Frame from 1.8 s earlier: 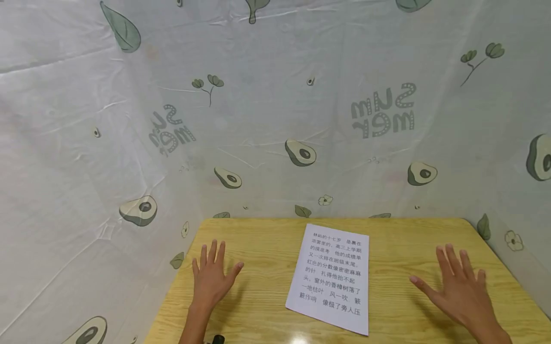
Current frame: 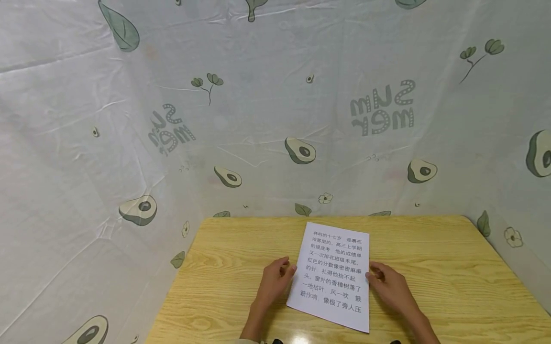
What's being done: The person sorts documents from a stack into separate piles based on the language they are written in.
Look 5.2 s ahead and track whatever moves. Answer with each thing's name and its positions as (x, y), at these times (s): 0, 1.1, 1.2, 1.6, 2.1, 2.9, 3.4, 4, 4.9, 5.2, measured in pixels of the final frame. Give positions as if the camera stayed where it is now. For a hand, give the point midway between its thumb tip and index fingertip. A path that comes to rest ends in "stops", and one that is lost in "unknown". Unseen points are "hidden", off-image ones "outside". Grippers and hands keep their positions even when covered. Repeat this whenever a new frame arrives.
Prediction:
white sheet with Chinese text: (332, 272) (326, 270) (326, 271) (326, 270) (326, 270) (326, 269) (325, 268) (323, 264) (296, 265) (287, 266)
left hand: (297, 263) (299, 267) (299, 267) (295, 262) (299, 271) (302, 264) (298, 264) (295, 262) (270, 264) (261, 265)
right hand: (373, 268) (359, 262) (360, 262) (366, 267) (363, 268) (361, 267) (364, 267) (362, 264) (334, 263) (325, 264)

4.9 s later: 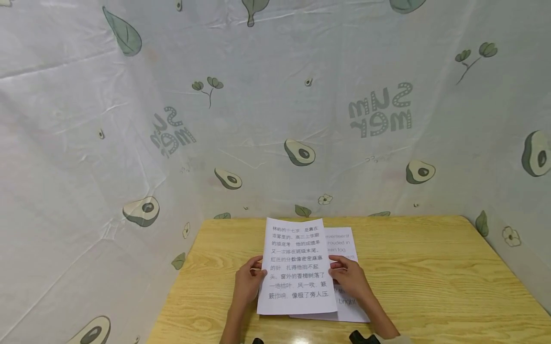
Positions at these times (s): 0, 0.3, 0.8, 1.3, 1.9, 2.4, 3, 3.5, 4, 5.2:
white sheet with Chinese text: (296, 266) (287, 267) (274, 267) (264, 268) (258, 269) (257, 270) (259, 274) stops
white sheet with English text: (341, 250) (341, 250) (341, 250) (341, 250) (341, 250) (341, 250) (341, 250) (341, 250) (341, 250) (333, 262)
left hand: (270, 264) (261, 265) (249, 267) (239, 268) (233, 268) (233, 269) (229, 266) (259, 260) (286, 257) (299, 266)
right hand: (334, 264) (325, 264) (310, 265) (299, 265) (293, 268) (292, 270) (303, 268) (332, 265) (358, 262) (364, 268)

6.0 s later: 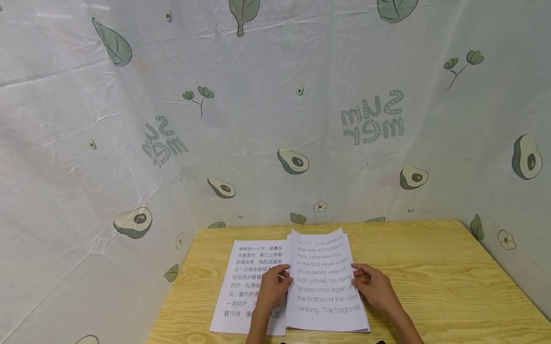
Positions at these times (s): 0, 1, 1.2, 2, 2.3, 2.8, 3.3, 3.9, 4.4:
white sheet with English text: (323, 279) (323, 271) (326, 271) (351, 274) (365, 276) (384, 279) (397, 280) (403, 284) (401, 288)
left hand: (297, 273) (294, 270) (296, 270) (321, 271) (333, 273) (351, 274) (363, 275) stops
right hand: (356, 273) (363, 270) (365, 270) (391, 272) (405, 274) (424, 277) (435, 279) (443, 282) (448, 281)

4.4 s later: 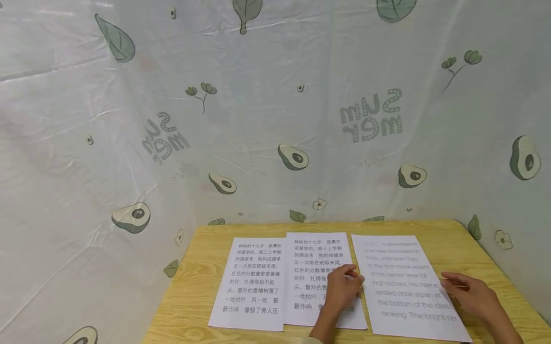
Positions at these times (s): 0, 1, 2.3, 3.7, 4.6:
white sheet with Chinese text: (323, 277) (323, 277) (321, 278) (320, 271) (289, 272)
left hand: (366, 272) (304, 264) (293, 267) (291, 265) (262, 266)
right hand: (445, 277) (370, 268) (358, 273) (357, 269) (327, 269)

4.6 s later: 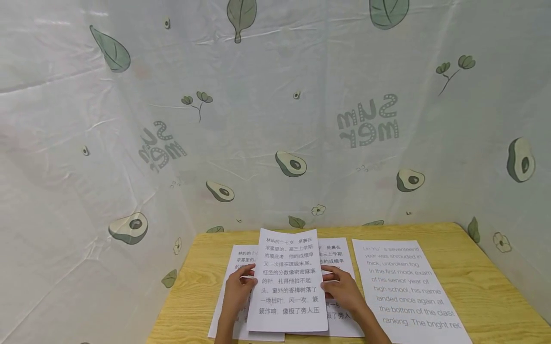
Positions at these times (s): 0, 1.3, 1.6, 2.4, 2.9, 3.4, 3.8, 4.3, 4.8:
white sheet with Chinese text: (288, 279) (250, 282) (249, 283) (250, 288) stops
left hand: (261, 273) (227, 277) (224, 278) (222, 276) (230, 273) (258, 269) (277, 268) (289, 269) (292, 270)
right hand: (327, 275) (288, 277) (285, 279) (288, 279) (304, 278) (327, 273) (343, 271) (358, 271) (361, 275)

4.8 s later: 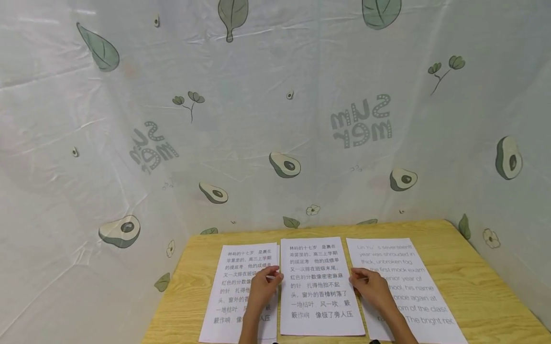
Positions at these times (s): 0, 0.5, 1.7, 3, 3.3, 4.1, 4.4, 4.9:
white sheet with Chinese text: (317, 284) (317, 284) (316, 284) (317, 284) (316, 281) (309, 275) (296, 278) (279, 281)
left hand: (287, 271) (287, 274) (290, 275) (293, 274) (290, 273) (280, 270) (268, 273) (252, 276)
right hand: (356, 273) (354, 276) (352, 275) (350, 275) (354, 272) (347, 268) (334, 269) (318, 274)

